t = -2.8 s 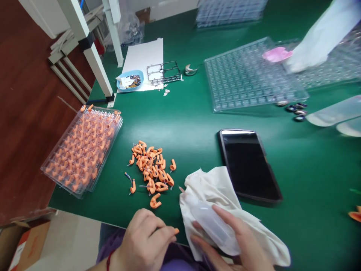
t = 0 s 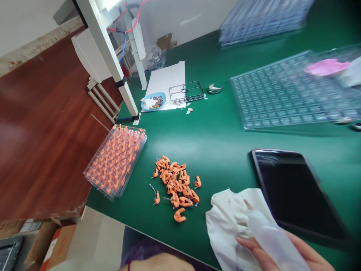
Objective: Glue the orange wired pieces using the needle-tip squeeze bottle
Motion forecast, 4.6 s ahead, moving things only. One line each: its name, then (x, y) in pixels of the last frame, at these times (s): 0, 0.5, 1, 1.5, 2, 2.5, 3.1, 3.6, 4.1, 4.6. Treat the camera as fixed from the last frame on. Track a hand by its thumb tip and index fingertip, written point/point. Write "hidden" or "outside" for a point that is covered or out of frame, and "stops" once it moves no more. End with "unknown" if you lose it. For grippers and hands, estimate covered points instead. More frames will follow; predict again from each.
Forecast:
translucent needle-tip squeeze bottle: hidden (274, 240) (262, 236) (221, 171) (222, 175) stops
orange curved plastic piece: hidden hidden hidden hidden (173, 209) (170, 213) (161, 223) (162, 226) (164, 230) (165, 233)
small dark wired component: (152, 187) (152, 187) (152, 187) (152, 187) (150, 187) (149, 187) (167, 224) (165, 227) (166, 230) (169, 233)

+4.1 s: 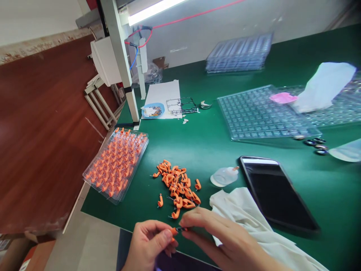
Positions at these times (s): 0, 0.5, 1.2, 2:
orange curved plastic piece: (173, 232) (176, 235) (182, 244) (188, 243)
small dark wired component: (180, 229) (182, 233) (187, 241) hidden
left hand: (170, 231)/(173, 234) (175, 234)/(176, 238) (185, 246)/(180, 248) (191, 250)/(187, 247)
right hand: (187, 225)/(183, 230) (186, 228)/(185, 234) (187, 241)/(185, 239) (207, 241)/(194, 219)

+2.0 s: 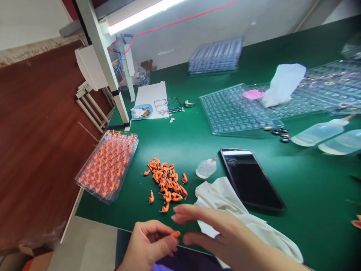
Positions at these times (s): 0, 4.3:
translucent needle-tip squeeze bottle: (206, 168) (212, 229)
orange curved plastic piece: (175, 235) (209, 257)
left hand: (177, 240)/(176, 238) (202, 256)/(205, 258)
right hand: (187, 228)/(178, 211) (210, 261)/(197, 221)

